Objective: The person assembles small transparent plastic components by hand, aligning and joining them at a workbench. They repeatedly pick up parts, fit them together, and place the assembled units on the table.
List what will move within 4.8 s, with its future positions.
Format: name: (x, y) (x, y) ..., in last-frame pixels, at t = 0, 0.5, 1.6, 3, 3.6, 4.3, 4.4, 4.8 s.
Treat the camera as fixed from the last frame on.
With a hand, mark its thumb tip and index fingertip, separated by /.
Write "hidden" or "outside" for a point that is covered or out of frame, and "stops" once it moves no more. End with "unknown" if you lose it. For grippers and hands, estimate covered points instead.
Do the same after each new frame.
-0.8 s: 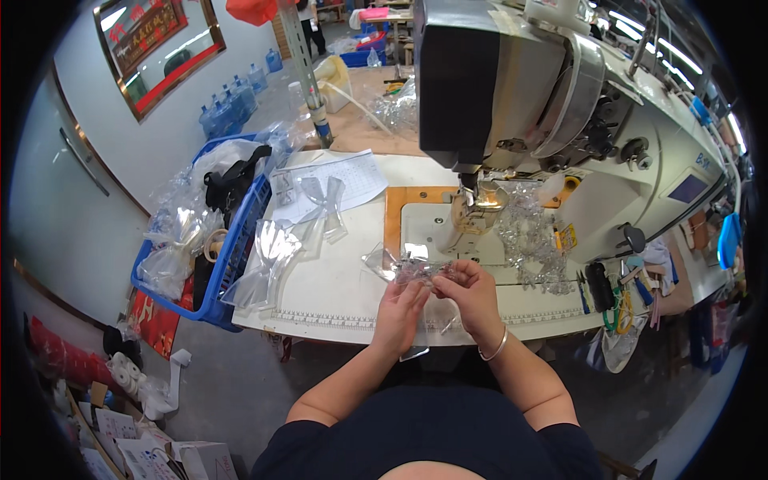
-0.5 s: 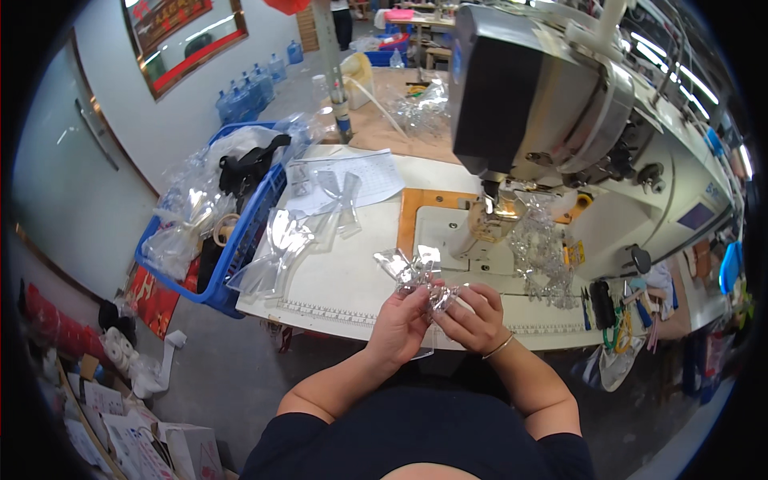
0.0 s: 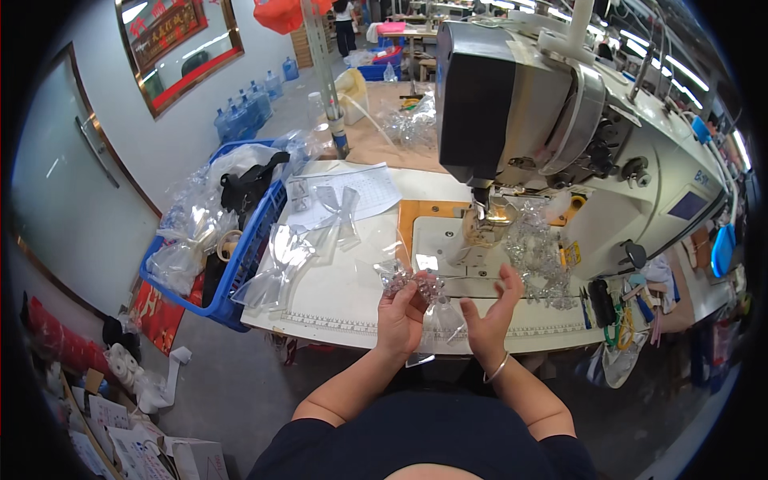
clear plastic bow with rhinestone ornament: (421, 287) (424, 290) (424, 295) (433, 302) (435, 304) (427, 294) stops
left hand: (411, 286)/(409, 270) (419, 294)/(416, 274) (430, 296)/(428, 280) (442, 316)/(449, 303) (436, 311)/(444, 298) (424, 296)/(421, 280) (422, 293)/(420, 278) (426, 289)/(422, 276)
right hand: (460, 298)/(492, 270) (442, 290)/(450, 286) (445, 299)/(452, 273) (445, 302)/(445, 287) (455, 329)/(456, 306) (447, 316)/(456, 301) (451, 309)/(457, 292) (455, 300)/(463, 289)

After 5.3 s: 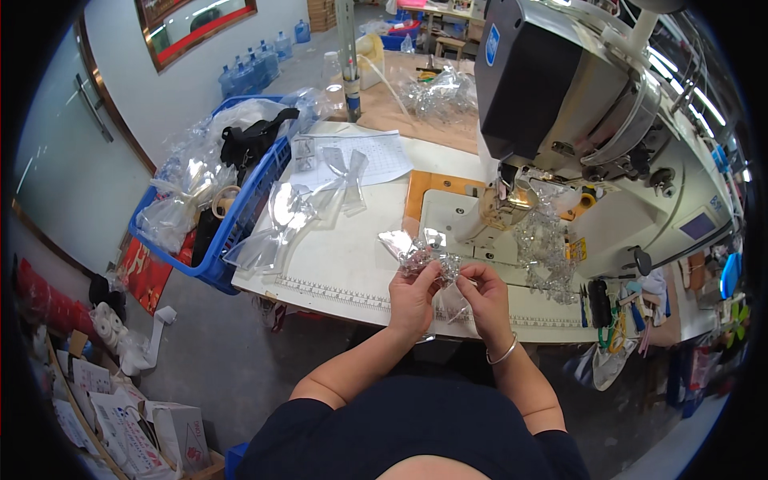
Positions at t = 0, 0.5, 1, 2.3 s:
clear plastic bow with rhinestone ornament: (434, 266) (434, 265) (430, 263) (475, 229)
left hand: (435, 264)/(430, 248) (430, 264)/(426, 248) (424, 257)/(423, 247) (483, 234)/(479, 214)
right hand: (458, 279)/(462, 274) (457, 278)/(459, 277) (455, 295)/(454, 279) (499, 232)/(503, 225)

